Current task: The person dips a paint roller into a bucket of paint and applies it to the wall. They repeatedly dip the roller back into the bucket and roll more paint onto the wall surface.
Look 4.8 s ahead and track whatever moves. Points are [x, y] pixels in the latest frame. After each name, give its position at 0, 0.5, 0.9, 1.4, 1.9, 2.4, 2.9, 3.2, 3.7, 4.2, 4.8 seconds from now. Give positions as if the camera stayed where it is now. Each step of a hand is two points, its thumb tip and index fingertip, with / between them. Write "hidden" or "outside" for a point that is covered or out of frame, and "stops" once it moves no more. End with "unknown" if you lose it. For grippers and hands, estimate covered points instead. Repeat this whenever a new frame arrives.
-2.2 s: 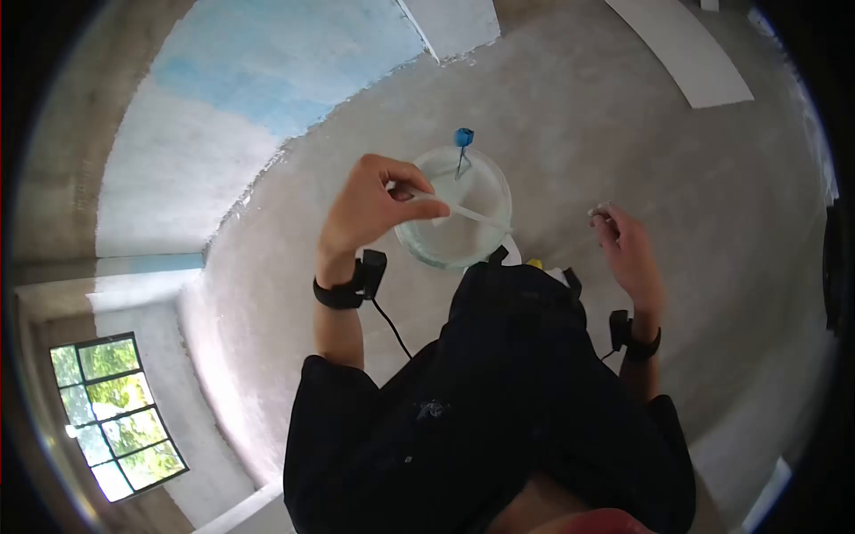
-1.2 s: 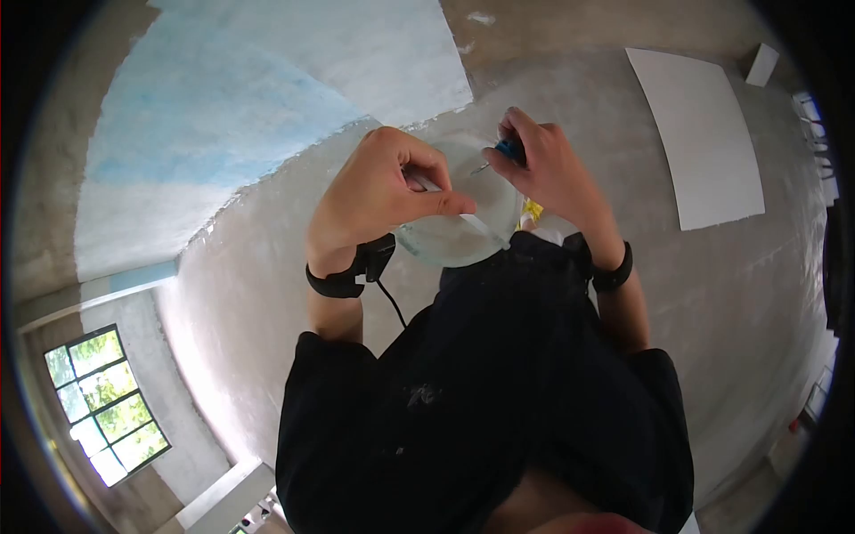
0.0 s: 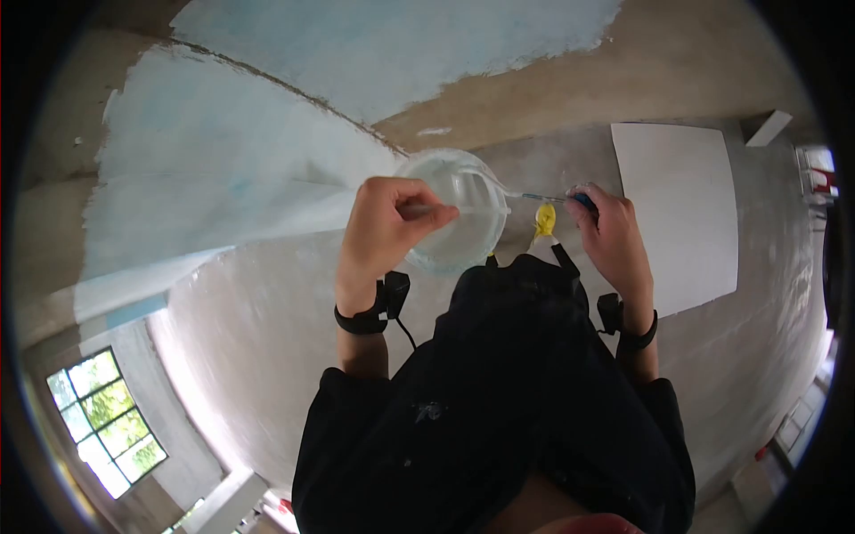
white plastic paint bucket: [452, 216] [479, 168] [466, 185] [445, 213] [446, 212] [450, 215] [458, 209] [459, 207] [458, 206] [450, 203] [448, 198]
small paint roller with blue handle: [514, 194] [537, 148] [526, 145] [512, 137] [511, 144] [504, 138] [502, 146] [500, 147] [497, 138] [483, 135] [487, 139]
left hand: [449, 211]/[434, 213] [473, 147]/[458, 156] [470, 154]/[462, 165] [448, 178]/[440, 190] [443, 186]/[436, 196] [446, 201]/[433, 210] [449, 194]/[438, 201] [449, 190]/[438, 199] [451, 182]/[442, 190] [445, 173]/[434, 183] [440, 172]/[427, 182]
right hand: [579, 201]/[582, 201] [582, 151]/[597, 154] [569, 142]/[589, 141] [566, 129]/[585, 130] [560, 143]/[578, 145] [563, 144]/[580, 144] [558, 151]/[575, 150] [556, 150]/[573, 150] [556, 140]/[573, 140] stops

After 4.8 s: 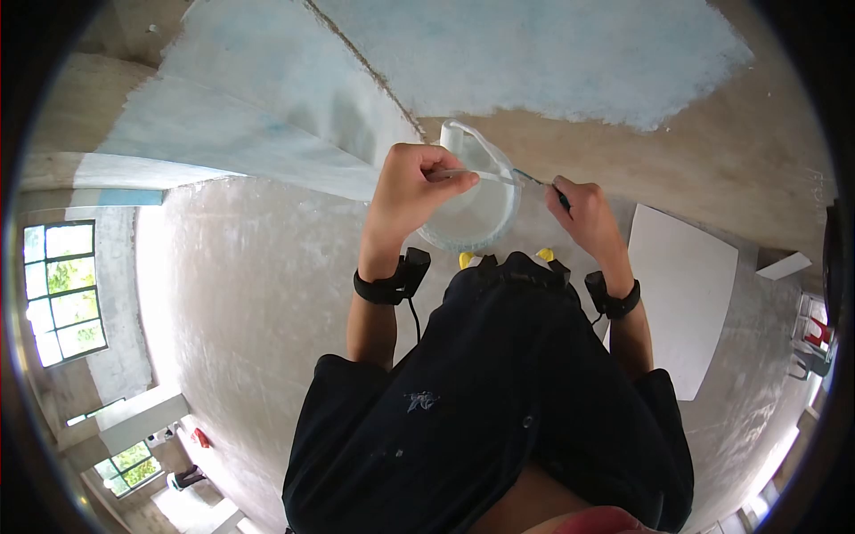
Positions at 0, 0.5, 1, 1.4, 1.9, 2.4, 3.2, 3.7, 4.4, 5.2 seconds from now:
white plastic paint bucket: [466, 200] [467, 199] [495, 173] [523, 144] [523, 125] [522, 117] [503, 121] [497, 122] [496, 131] [471, 143]
small paint roller with blue handle: [506, 167] [508, 169] [529, 143] [541, 115] [545, 101] [549, 105] [537, 110] [536, 111] [538, 118] [511, 137]
left hand: [470, 180]/[456, 182] [472, 179]/[460, 184] [494, 156]/[482, 159] [510, 122]/[500, 129] [514, 100]/[497, 114] [512, 92]/[490, 109] [507, 96]/[493, 115] [501, 95]/[485, 117] [497, 102]/[483, 123] [471, 119]/[461, 140]
right hand: [552, 191]/[566, 197] [552, 193]/[565, 198] [574, 161]/[586, 167] [589, 128]/[601, 131] [593, 122]/[602, 126] [598, 127]/[606, 132] [585, 131]/[594, 140] [582, 132]/[595, 141] [581, 142]/[592, 150] [554, 148]/[568, 158]

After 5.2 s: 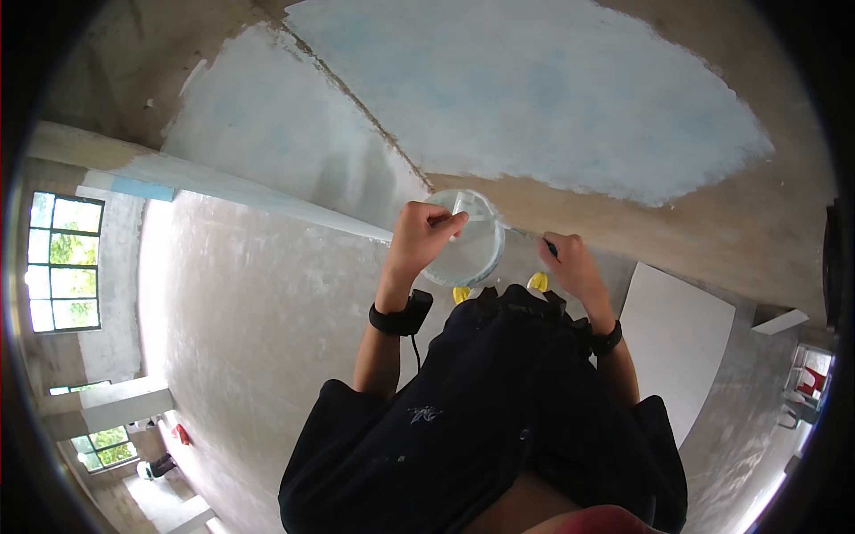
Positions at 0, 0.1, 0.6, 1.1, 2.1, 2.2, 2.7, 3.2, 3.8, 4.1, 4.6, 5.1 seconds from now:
white plastic paint bucket: [461, 240] [458, 241] [450, 240] [460, 238] [467, 229] [466, 224] [436, 217] [406, 240] [411, 248] [404, 254] [388, 268] [374, 279]
small paint roller with blue handle: [504, 227] [503, 226] [489, 221] [500, 217] [536, 191] [550, 188] [535, 189] [535, 192] [538, 196] [523, 201] [514, 202] [506, 191]
left hand: [464, 218]/[452, 235] [461, 218]/[451, 236] [451, 216]/[442, 232] [462, 214]/[450, 231] [470, 205]/[460, 219] [469, 201]/[459, 215] [435, 197]/[427, 213] [408, 222]/[404, 235] [409, 232]/[406, 246] [401, 241]/[399, 255] [383, 255]/[383, 269] [371, 280]/[364, 292]
right hand: [542, 242]/[555, 251] [540, 244]/[551, 251] [526, 240]/[540, 245] [536, 241]/[545, 245] [564, 218]/[567, 243] [571, 217]/[573, 238] [549, 211]/[549, 225] [551, 204]/[550, 219] [555, 212]/[551, 224] [536, 206]/[533, 219] [519, 206]/[518, 217] [527, 209]/[525, 223]

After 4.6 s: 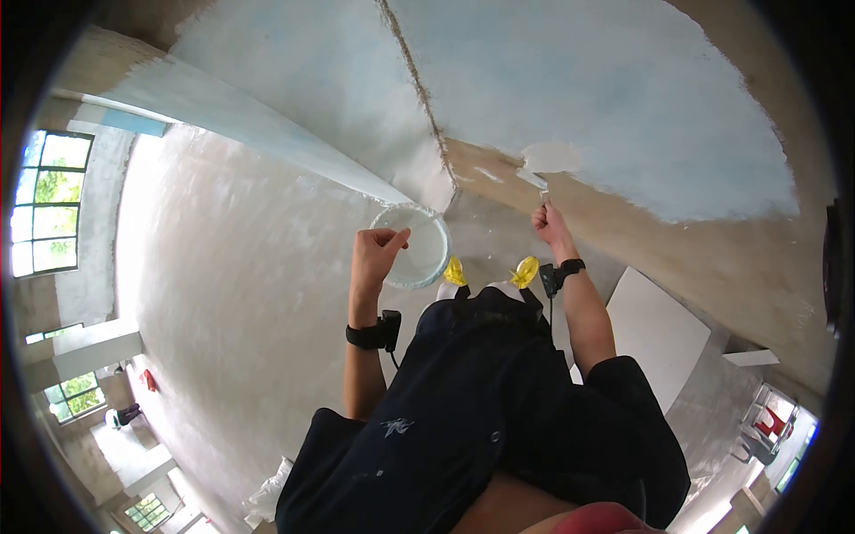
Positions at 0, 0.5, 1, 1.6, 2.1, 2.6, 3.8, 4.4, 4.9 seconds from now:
white plastic paint bucket: [410, 247] [383, 252] [361, 270] [357, 273] [364, 273] [370, 281] [373, 293] [373, 288] [379, 285]
small paint roller with blue handle: [542, 191] [550, 183] [536, 170] [512, 169] [579, 175] [543, 172] [481, 143] [492, 138] [543, 175]
left hand: [407, 232]/[403, 247] [379, 252]/[370, 265] [359, 273]/[353, 281] [353, 277]/[352, 283] [358, 278]/[357, 281] [364, 285]/[362, 287] [368, 297]/[368, 298] [368, 294]/[368, 295] [376, 289]/[375, 291]
right hand: [547, 196]/[544, 207] [569, 208]/[564, 222] [551, 185]/[546, 200] [521, 173]/[518, 182] [592, 195]/[586, 208] [552, 183]/[549, 196] [498, 167]/[502, 177] [520, 176]/[511, 192] [591, 203]/[566, 224]

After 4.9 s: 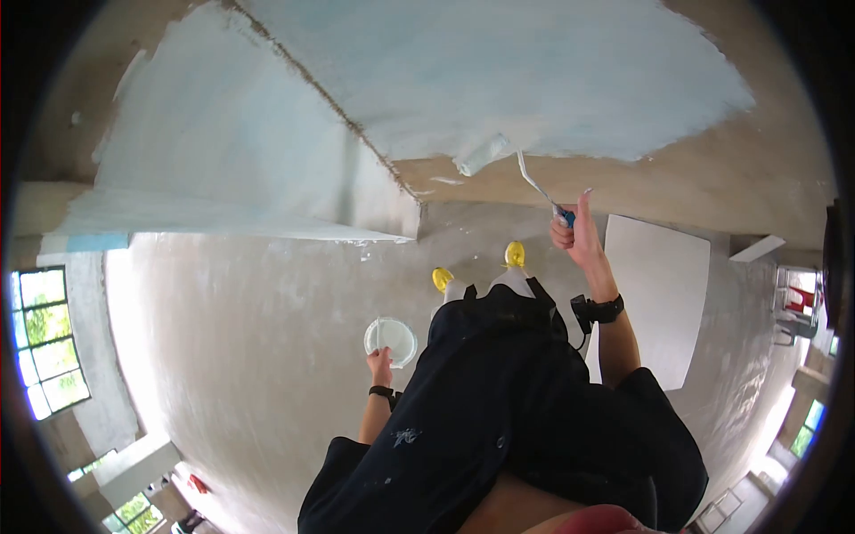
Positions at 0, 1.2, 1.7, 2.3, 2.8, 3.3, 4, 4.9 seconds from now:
white plastic paint bucket: [390, 343] [468, 350] [471, 359] [460, 350] [471, 349] stops
small paint roller with blue handle: [526, 176] [645, 171] [641, 170] [640, 172] [639, 174] [648, 180] [630, 160] [644, 167]
left hand: [388, 348]/[388, 350] [465, 357]/[464, 358] [467, 364]/[465, 366] [456, 357]/[456, 362] [467, 356]/[464, 359] stops
right hand: [591, 189]/[570, 224] [696, 160]/[687, 188] [688, 159]/[681, 185] unknown

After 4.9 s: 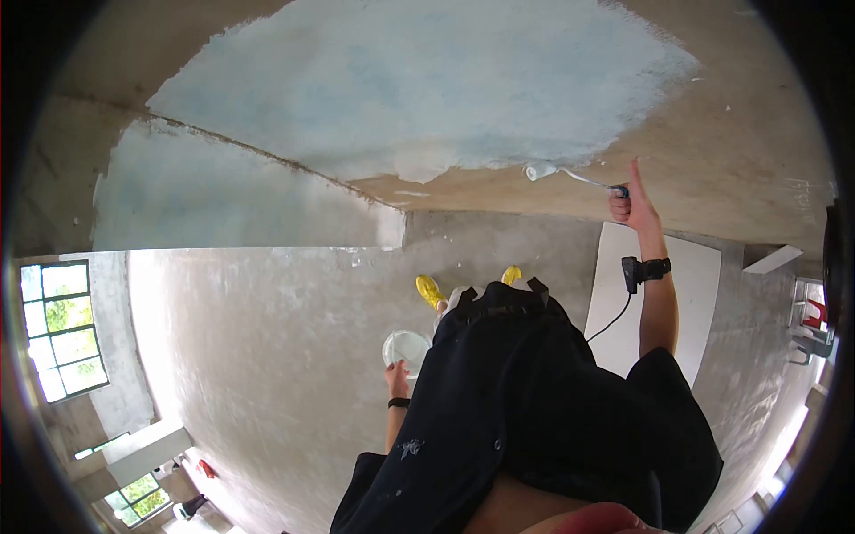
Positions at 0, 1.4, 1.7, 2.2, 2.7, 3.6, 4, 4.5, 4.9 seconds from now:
white plastic paint bucket: [406, 354] [406, 361] [401, 362] [389, 359] [377, 355] [334, 351] [325, 348] stops
small paint roller with blue handle: [574, 175] [563, 188] [536, 209] [510, 203] [475, 188] [383, 187] [391, 186] [400, 193] [390, 190]
left hand: [404, 362]/[402, 363] [401, 368]/[401, 369] [396, 370]/[396, 371] [386, 367]/[385, 368] [375, 364]/[374, 366] [334, 357]/[335, 360] [323, 353]/[325, 353] [316, 351]/[317, 352] [317, 354]/[318, 356]
right hand: [637, 159]/[629, 195] [593, 191]/[608, 214] [578, 216]/[583, 238] [543, 232]/[551, 250] [509, 230]/[513, 241] [408, 216]/[414, 210] [413, 218]/[418, 217] [420, 219]/[421, 211] [411, 214]/[410, 203]

